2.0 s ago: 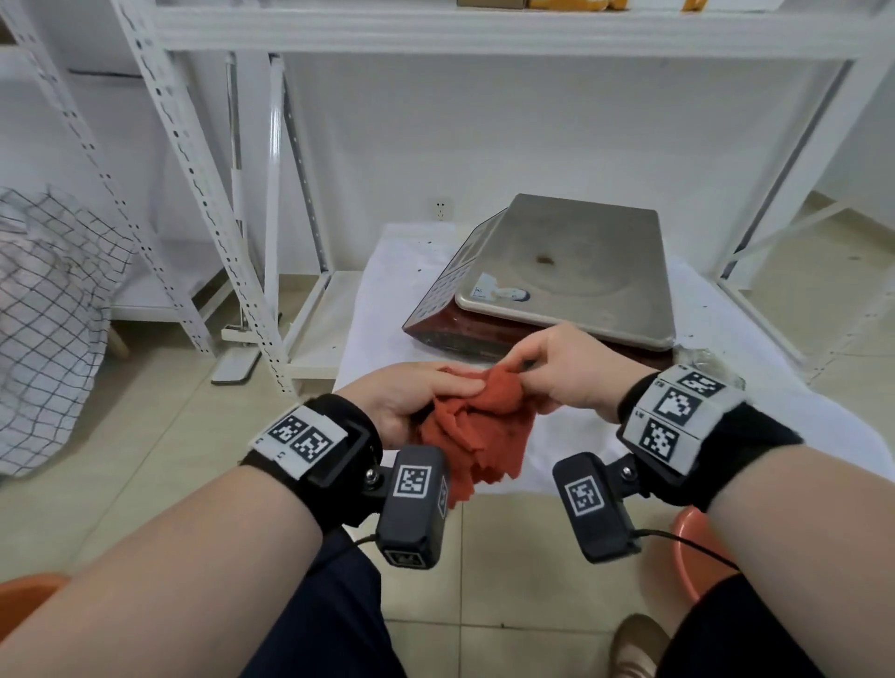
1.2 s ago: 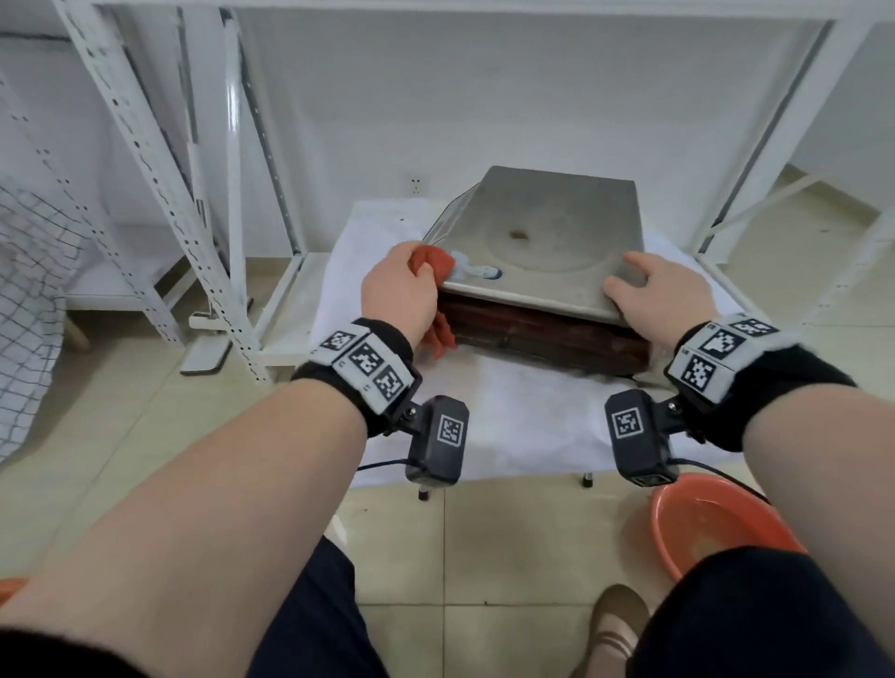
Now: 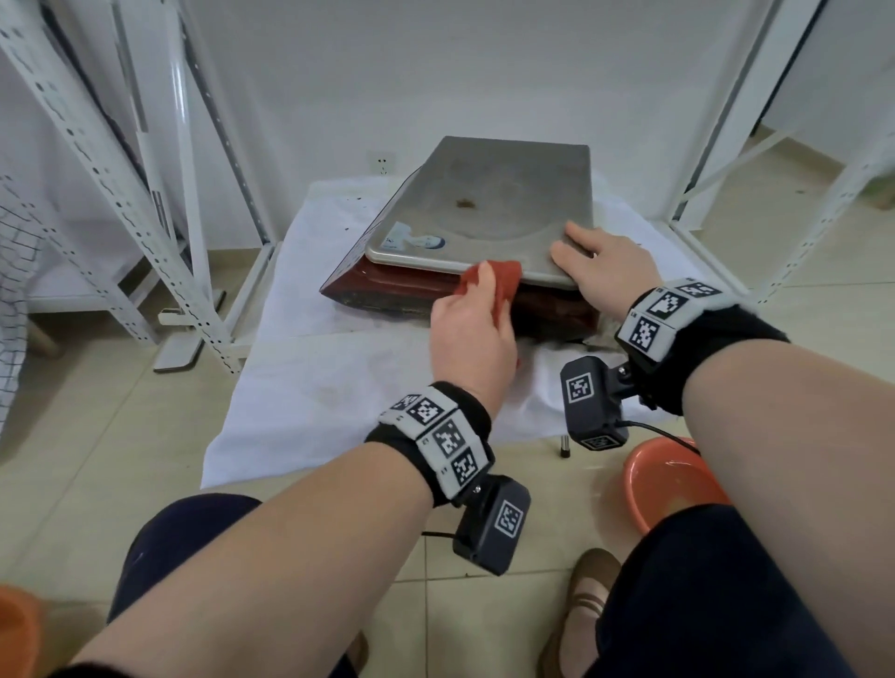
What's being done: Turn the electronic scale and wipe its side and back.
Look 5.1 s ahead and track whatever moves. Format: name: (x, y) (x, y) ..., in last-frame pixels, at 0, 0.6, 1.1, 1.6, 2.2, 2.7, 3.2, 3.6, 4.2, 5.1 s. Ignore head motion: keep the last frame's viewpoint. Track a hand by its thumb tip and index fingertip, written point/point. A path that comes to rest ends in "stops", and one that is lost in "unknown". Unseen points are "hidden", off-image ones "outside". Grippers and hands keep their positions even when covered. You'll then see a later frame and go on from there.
red cleaning cloth: (499, 280) (366, 277) (378, 280) (399, 293) (424, 299) (429, 302) (455, 309) (446, 303) (485, 307) (362, 300)
left hand: (500, 301)/(487, 261) (349, 284)/(359, 266) (369, 288)/(381, 276) (399, 299)/(406, 278) (416, 310)/(419, 281) (413, 303)/(422, 296) (435, 309)/(440, 303) (434, 305)/(434, 303) (472, 312)/(469, 306) (346, 285)/(355, 272)
right hand: (553, 243)/(565, 223) (560, 247)/(572, 245) (559, 245)/(566, 240) (560, 246)/(561, 234) (560, 247)/(566, 242) (560, 245)/(559, 240) (560, 245)/(552, 248) (559, 246)/(553, 246) (560, 248)/(563, 264) (514, 240)/(512, 205)

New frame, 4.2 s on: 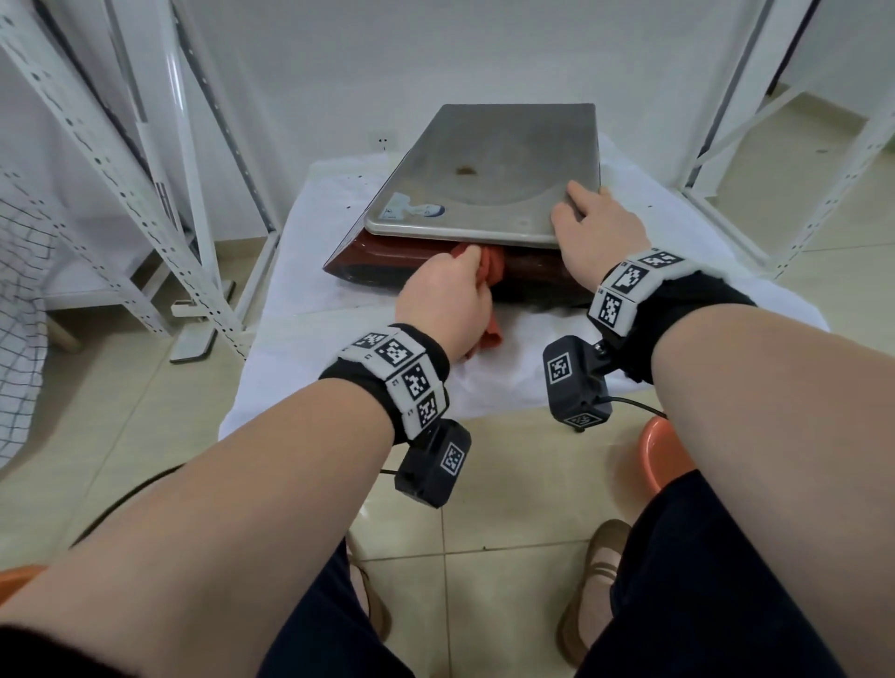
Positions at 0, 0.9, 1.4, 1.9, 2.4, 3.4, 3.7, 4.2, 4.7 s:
red cleaning cloth: (491, 271) (365, 270) (374, 295) (385, 287) (410, 286) (414, 288) (398, 281) (411, 312) (439, 296)
left hand: (477, 277)/(474, 272) (348, 256)/(357, 242) (337, 265)/(348, 282) (369, 266)/(371, 273) (388, 284)/(402, 285) (391, 284)/(433, 285) (382, 277)/(414, 273) (409, 264)/(408, 277) (418, 301)/(449, 303)
right hand: (567, 206)/(570, 223) (518, 200)/(515, 164) (491, 204)/(474, 198) (492, 205)/(472, 200) (492, 202)/(472, 201) (495, 201)/(479, 204) (507, 204)/(497, 188) (515, 208)/(508, 198) (517, 211)/(508, 202)

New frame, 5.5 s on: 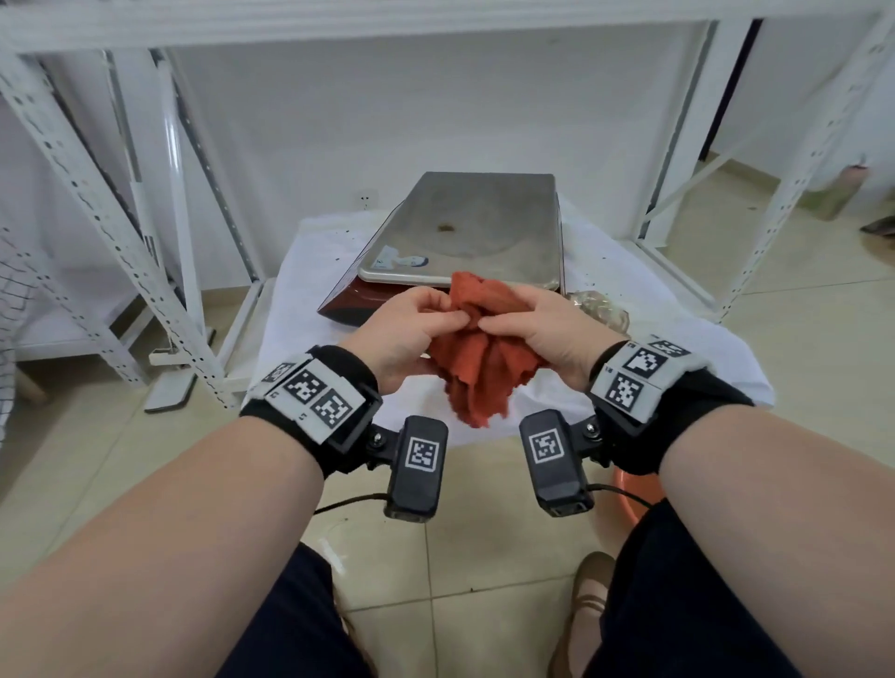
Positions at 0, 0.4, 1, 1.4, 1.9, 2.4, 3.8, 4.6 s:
red cleaning cloth: (481, 345) (596, 285) (561, 308) (564, 306) (556, 306) (538, 310) (460, 294) (448, 296)
electronic scale's steel weighing pan: (473, 229) (473, 229) (473, 229) (473, 229) (474, 225) (473, 225) (473, 214) (476, 210)
left hand: (471, 318)/(464, 312) (452, 293)/(458, 255) (442, 300)/(455, 268) (454, 285)/(456, 265) (461, 269)/(454, 262) (459, 267)/(452, 264) (457, 244)/(453, 238) (442, 230)/(454, 213)
right hand: (480, 327)/(471, 301) (601, 281)/(616, 265) (567, 323)/(561, 312) (572, 317)/(558, 298) (556, 300)/(555, 300) (550, 311)/(544, 306) (465, 303)/(461, 295) (456, 303)/(453, 302)

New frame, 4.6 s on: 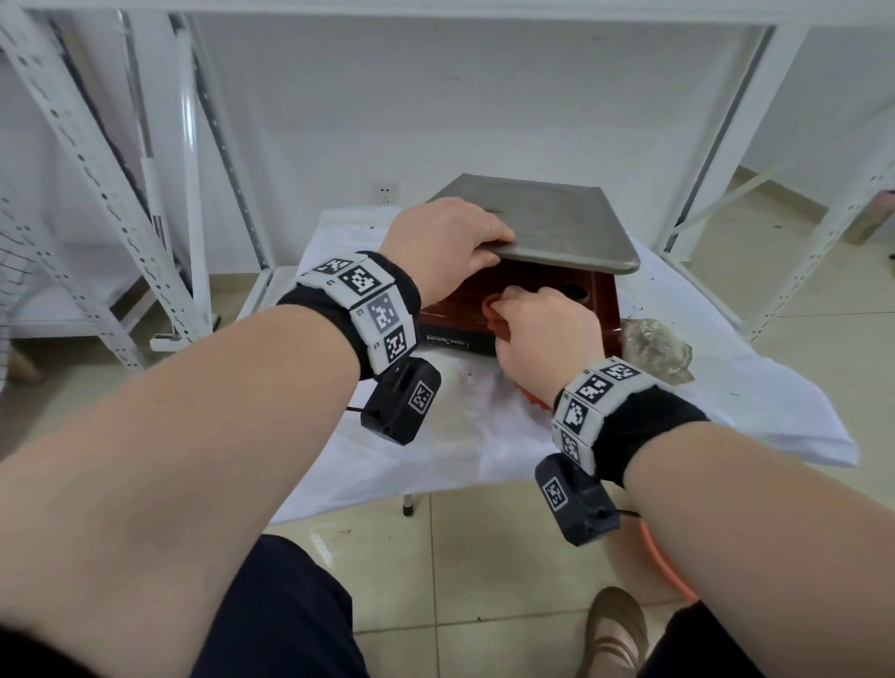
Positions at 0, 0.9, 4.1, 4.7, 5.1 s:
red cleaning cloth: (495, 319) (567, 344) (488, 343) (498, 369) (506, 376)
electronic scale's steel weighing pan: (529, 222) (522, 238) stops
left hand: (498, 246)/(511, 226) (495, 293)/(505, 268) (399, 328)/(395, 299) (455, 352)/(487, 329) (476, 336)/(483, 349)
right hand: (504, 328)/(499, 325) (572, 362)/(566, 353) (494, 341)/(486, 341) (506, 327)/(494, 301) (507, 350)/(498, 305)

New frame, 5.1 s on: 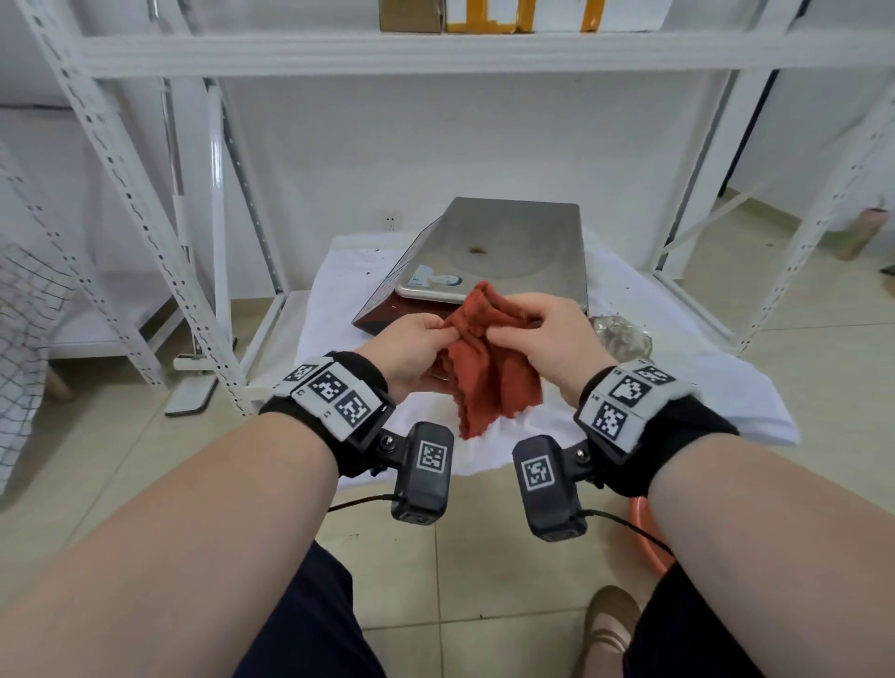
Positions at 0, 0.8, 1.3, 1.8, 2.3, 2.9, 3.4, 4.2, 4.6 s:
red cleaning cloth: (487, 361) (377, 297) (418, 313) (478, 334) (497, 358) (495, 343) (564, 368) (508, 368) (437, 333)
left hand: (461, 329)/(468, 340) (382, 294)/(370, 289) (408, 322)/(415, 326) (476, 334)/(475, 316) (493, 354)/(498, 351) (487, 343)/(487, 339) (556, 368)/(562, 360) (488, 325)/(491, 306) (429, 314)/(447, 303)
right hand: (486, 338)/(478, 302) (545, 307)/(546, 276) (539, 310)/(550, 280) (541, 309)/(550, 279) (542, 310)/(550, 278) (557, 310)/(551, 276) (569, 323)/(556, 278) (500, 294)/(471, 341) (423, 312)/(431, 312)

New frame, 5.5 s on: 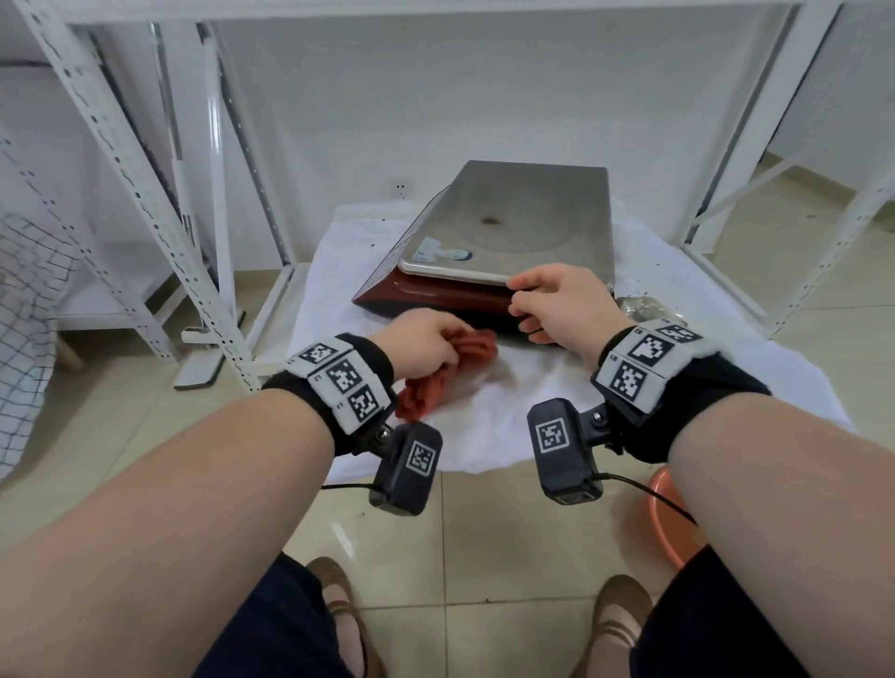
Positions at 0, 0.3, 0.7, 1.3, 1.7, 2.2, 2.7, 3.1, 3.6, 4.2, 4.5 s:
red cleaning cloth: (450, 366) (429, 333) (510, 351) (599, 365) (623, 389) (582, 387) (645, 386) (593, 380) (525, 366) (602, 261) (585, 238)
left hand: (441, 354)/(471, 342) (418, 345)/(419, 341) (493, 358)/(496, 356) (592, 356)/(603, 362) (614, 383)/(636, 386) (566, 375)/(609, 381) (637, 387)/(655, 384) (563, 371)/(615, 382) (528, 344)/(544, 326) (452, 238)/(467, 223) (390, 251)/(408, 239)
right hand: (515, 300)/(506, 285) (545, 294)/(534, 288) (583, 307)/(564, 302) (648, 328)/(634, 319) (655, 341)/(638, 330) (639, 329)/(623, 325) (671, 345)/(658, 335) (648, 335)/(634, 333) (529, 307)/(519, 330) (562, 229)/(620, 217) (575, 238)/(593, 234)

